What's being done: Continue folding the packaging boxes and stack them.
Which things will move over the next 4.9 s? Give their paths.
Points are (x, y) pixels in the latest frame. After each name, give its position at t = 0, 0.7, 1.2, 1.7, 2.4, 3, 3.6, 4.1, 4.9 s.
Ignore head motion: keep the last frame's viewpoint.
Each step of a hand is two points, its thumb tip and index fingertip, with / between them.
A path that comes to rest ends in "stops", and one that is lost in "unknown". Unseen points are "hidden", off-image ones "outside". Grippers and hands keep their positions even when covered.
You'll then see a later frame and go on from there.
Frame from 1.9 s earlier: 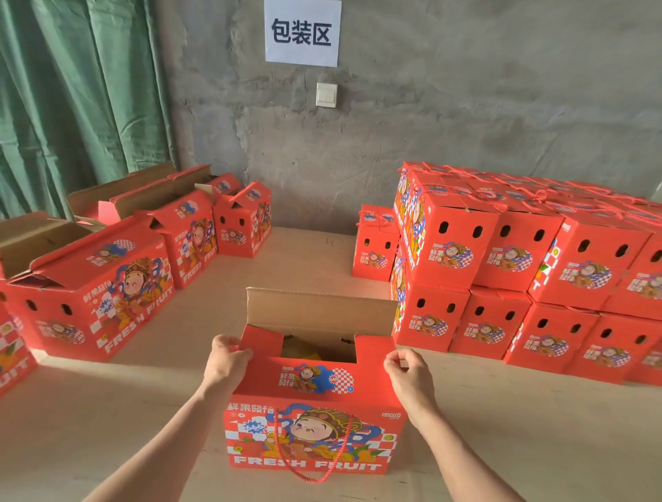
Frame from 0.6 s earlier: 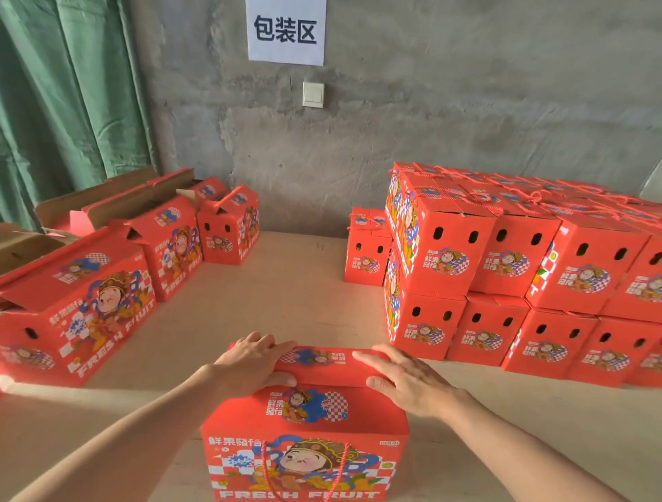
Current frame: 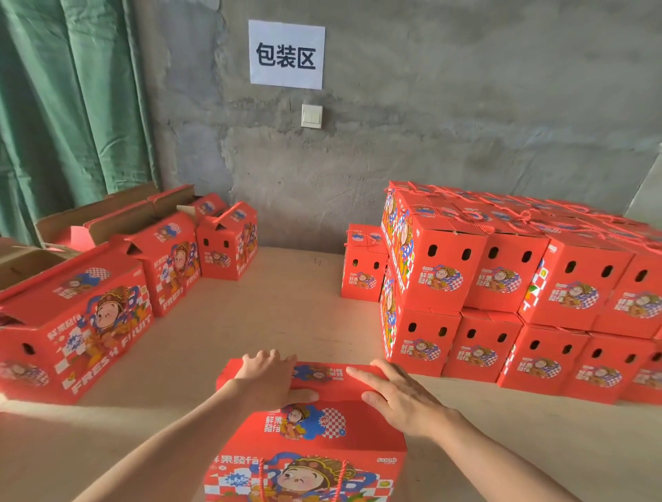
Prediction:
red fruit gift box with rope handles: (305, 440) (303, 435) (305, 442) (300, 439) (323, 432) (329, 434) (337, 440) (366, 369) (333, 394)
left hand: (318, 395)/(293, 358) (294, 377)/(293, 343) (286, 397)/(279, 354) (322, 454)/(308, 434) (294, 387)/(286, 400) (285, 398)/(298, 418) (288, 346)/(290, 350) (320, 314)/(320, 315) (292, 410)/(301, 383)
right hand: (361, 391)/(346, 367) (348, 392)/(334, 363) (337, 396)/(322, 372) (353, 387)/(343, 371) (373, 437)/(388, 434) (371, 340)/(364, 346) (336, 312)/(333, 321) (353, 201)/(354, 201) (312, 392)/(334, 349)

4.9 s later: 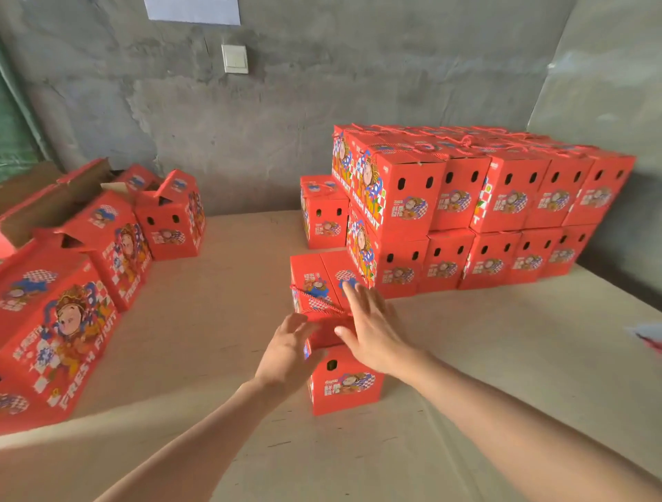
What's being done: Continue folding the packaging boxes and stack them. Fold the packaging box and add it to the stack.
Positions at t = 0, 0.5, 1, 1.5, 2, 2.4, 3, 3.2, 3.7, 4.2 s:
red fruit gift box with rope handles: (336, 331) (341, 314) (344, 259) (339, 250) stops
red fruit gift box with rope handles: (172, 217) (172, 217) (172, 217) (172, 217) (172, 217) (172, 217) (172, 217) (173, 219) (189, 235) (204, 278)
left hand: (324, 347)/(323, 323) (313, 319)/(320, 312) (327, 252)/(331, 251) (322, 241)/(324, 238) (251, 279)/(259, 263) (79, 302)/(89, 275) (112, 231)/(109, 216) (113, 232)/(113, 218) (110, 236)/(109, 220) (154, 264)/(156, 251)
right hand: (339, 326)/(347, 286) (330, 324)/(321, 304) (341, 258)/(333, 245) (332, 255)/(335, 231) (295, 254)/(292, 236) (142, 345)/(142, 341) (158, 241)/(159, 231) (163, 238)/(161, 228) (180, 250)/(186, 246) (202, 309)/(209, 308)

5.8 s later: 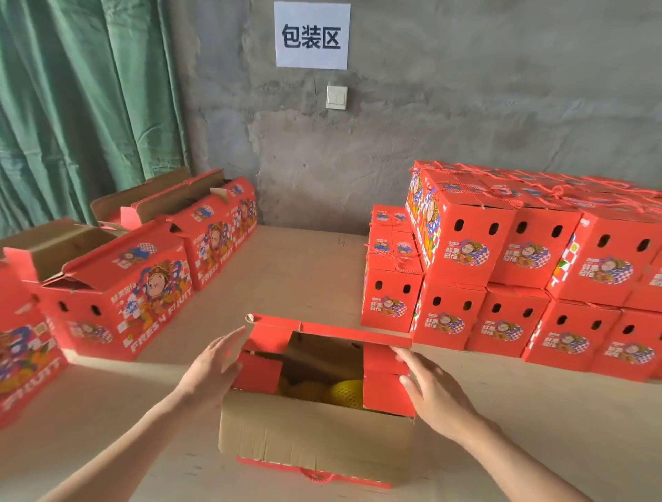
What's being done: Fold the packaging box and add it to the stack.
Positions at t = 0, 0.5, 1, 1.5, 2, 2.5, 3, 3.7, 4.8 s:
right hand: (401, 374)/(388, 345) (411, 431)/(381, 370) (399, 349)/(396, 333) (398, 365)/(396, 358) (403, 364)/(402, 370) (404, 365)/(406, 368) (407, 364)/(413, 356) (377, 364)/(374, 335) (381, 363)/(370, 339)

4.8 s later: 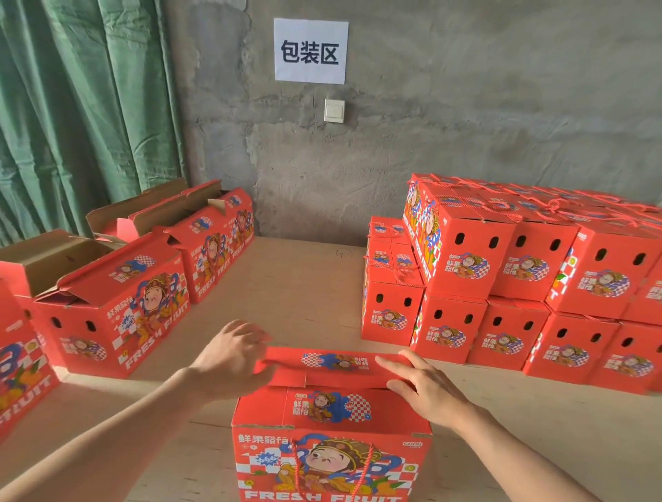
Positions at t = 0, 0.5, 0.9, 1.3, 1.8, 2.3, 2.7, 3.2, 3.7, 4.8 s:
red fruit gift box with rope handles: (331, 430) (328, 427) (326, 427) (331, 426) (332, 412) (339, 419) (341, 418) (345, 428) (345, 424) (400, 200)
left hand: (279, 366)/(265, 358) (316, 381)/(318, 341) (302, 366)/(303, 333) (294, 389)/(278, 346) (286, 346)/(268, 330) (317, 392)/(284, 364) (309, 387)/(318, 391) (323, 305)/(310, 334) (315, 394)/(305, 341) (383, 226)/(378, 188)
right hand: (386, 380)/(375, 354) (387, 380)/(374, 357) (389, 371)/(372, 353) (374, 378)/(360, 359) (365, 395)/(379, 372) (352, 397)/(376, 373) (386, 391)/(362, 406) (342, 330)/(334, 334) (333, 288)/(328, 289) (396, 125)/(392, 133)

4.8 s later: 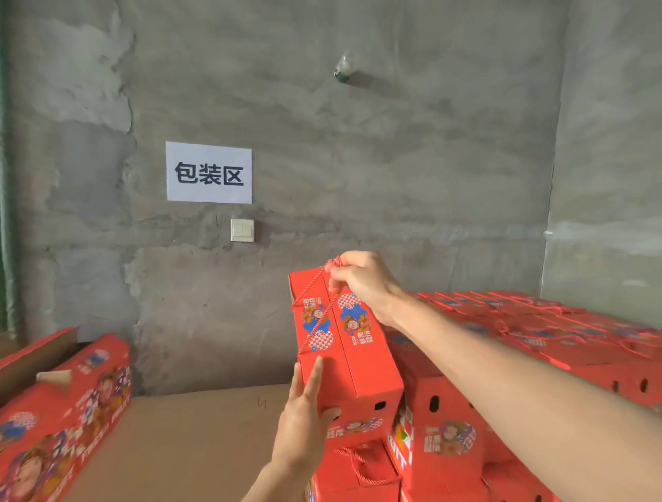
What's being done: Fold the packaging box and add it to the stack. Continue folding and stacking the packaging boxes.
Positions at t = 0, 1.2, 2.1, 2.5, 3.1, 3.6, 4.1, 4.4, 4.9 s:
red fruit gift box with rope handles: (344, 352) (324, 336) stops
left hand: (330, 404)/(315, 348) (313, 467)/(328, 440) (330, 458)/(324, 434) (346, 460)/(325, 437) (345, 469)/(328, 441) (347, 483)/(329, 450) (344, 479)/(332, 444) outside outside
right hand: (332, 270)/(330, 282) (317, 407)/(316, 382) (369, 470)/(355, 463) (375, 477)/(368, 469) outside/(361, 458) outside/(372, 484) outside/(359, 476) (343, 495)/(343, 473) outside

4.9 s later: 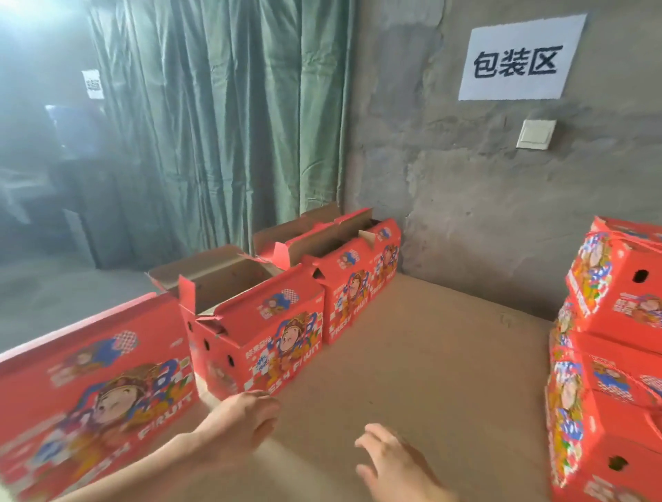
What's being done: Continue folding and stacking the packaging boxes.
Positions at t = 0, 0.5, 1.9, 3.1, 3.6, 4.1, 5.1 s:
red fruit gift box with rope handles: (261, 333) (262, 336) (386, 492) outside outside outside outside
left hand: (274, 412)/(277, 410) (142, 339)/(147, 315) (306, 376)/(319, 374) (351, 477)/(362, 470) (350, 496)/outside outside (366, 482)/(355, 462)
right hand: (351, 452)/(344, 427) (225, 350)/(224, 321) (474, 500)/(459, 484) outside outside outside outside

